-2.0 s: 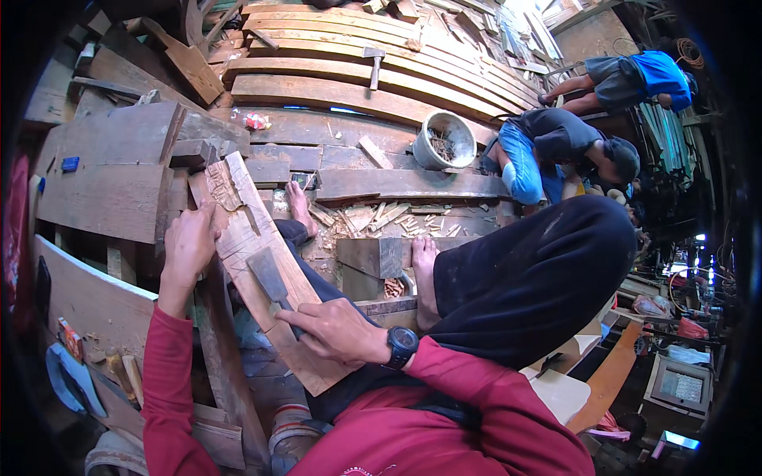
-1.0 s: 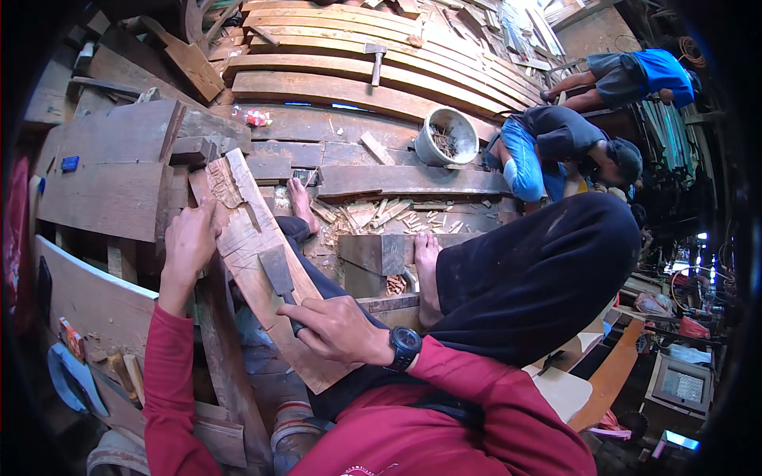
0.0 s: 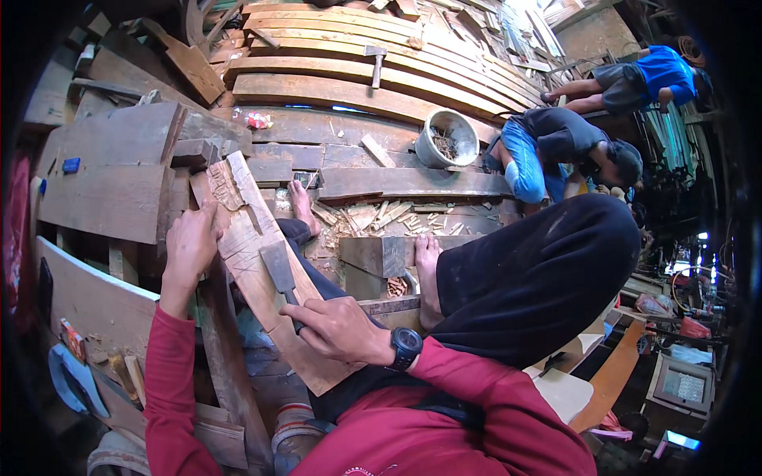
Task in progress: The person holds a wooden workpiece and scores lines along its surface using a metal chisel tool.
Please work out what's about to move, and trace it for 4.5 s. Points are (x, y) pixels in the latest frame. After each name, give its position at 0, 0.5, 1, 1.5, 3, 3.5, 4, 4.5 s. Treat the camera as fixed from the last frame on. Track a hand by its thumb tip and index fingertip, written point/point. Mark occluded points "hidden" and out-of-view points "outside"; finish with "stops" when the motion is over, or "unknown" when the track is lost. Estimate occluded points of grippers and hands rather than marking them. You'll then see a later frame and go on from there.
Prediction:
right hand: (306, 328)/(287, 306) (306, 325)/(288, 305) (310, 325)/(288, 306) (309, 324)/(285, 293) (305, 320)/(283, 282) (308, 315)/(288, 275) stops

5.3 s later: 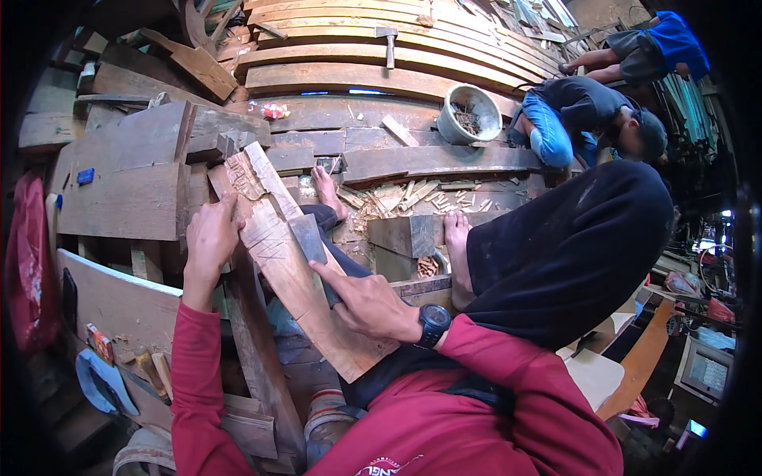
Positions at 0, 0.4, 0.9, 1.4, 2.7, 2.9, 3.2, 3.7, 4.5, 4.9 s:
wide flat metal chisel: (314, 255) (315, 266) (332, 266) (325, 271) (307, 279) (305, 272) (309, 274) (304, 272) (309, 288) (306, 284)
right hand: (337, 305)/(314, 265) (336, 309)/(312, 270) (340, 300)/(319, 262) (340, 319)/(308, 284) (335, 326)/(304, 292) (337, 326)/(307, 293) (335, 327)/(308, 296) (338, 323)/(306, 291) (335, 334)/(301, 302) (335, 330)/(302, 297)

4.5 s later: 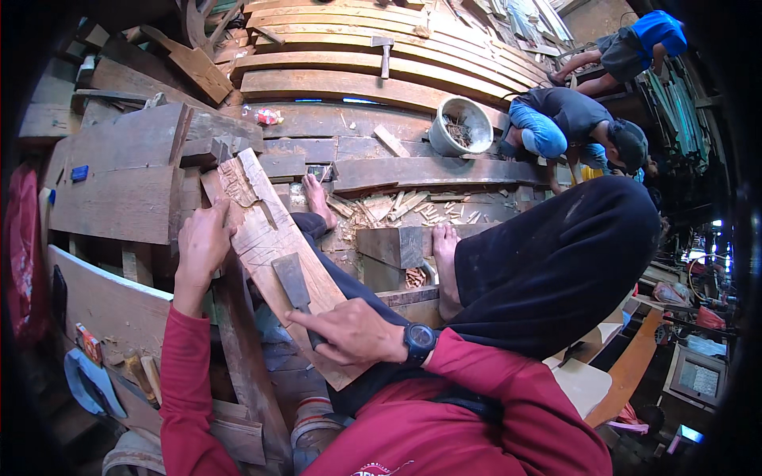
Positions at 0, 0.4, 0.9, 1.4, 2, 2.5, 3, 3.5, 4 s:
wide flat metal chisel: (299, 296) (296, 292) (296, 298) (291, 290) (289, 291) (293, 279) stops
right hand: (324, 342)/(291, 310) (323, 338)/(292, 304) (319, 347)/(290, 322) (326, 339)/(289, 310) (325, 334)/(292, 304) (321, 332)/(296, 300) (321, 328)/(296, 297) stops

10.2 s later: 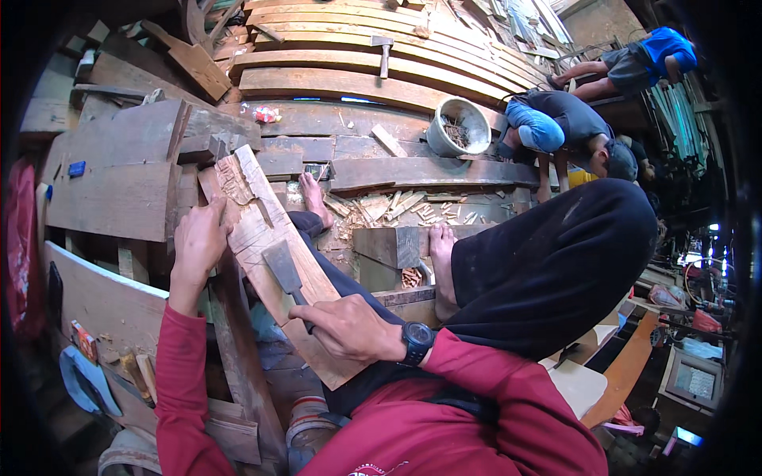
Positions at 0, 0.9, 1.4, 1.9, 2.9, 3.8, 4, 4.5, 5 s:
right hand: (321, 325)/(298, 308) (320, 317)/(294, 286) (318, 316)/(294, 287) (317, 317)/(296, 294) (316, 317)/(293, 280) (317, 321)/(296, 291) (316, 325)/(295, 295) stops

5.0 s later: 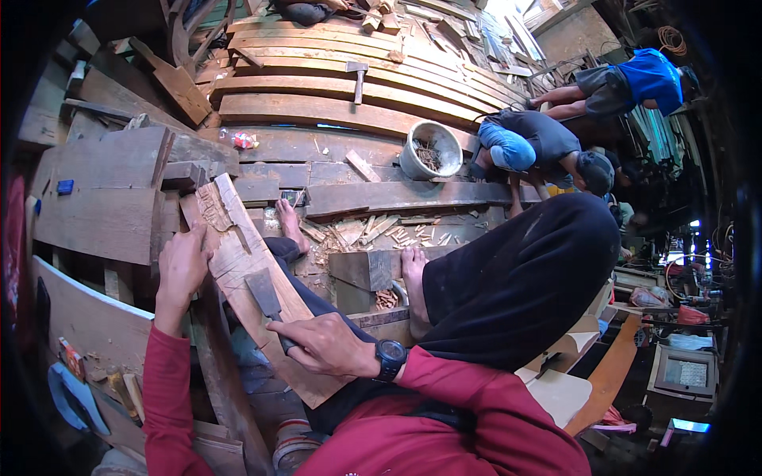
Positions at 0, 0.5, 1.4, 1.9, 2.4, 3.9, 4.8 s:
wide flat metal chisel: (269, 307) (269, 300) (267, 301) (280, 308) (296, 302) (294, 296) (287, 266)
right hand: (296, 346)/(273, 321) (299, 343)/(274, 316) (298, 345)/(272, 316) (314, 334)/(282, 315) (342, 329)/(304, 312) (346, 329)/(296, 300) (322, 325)/(294, 284)

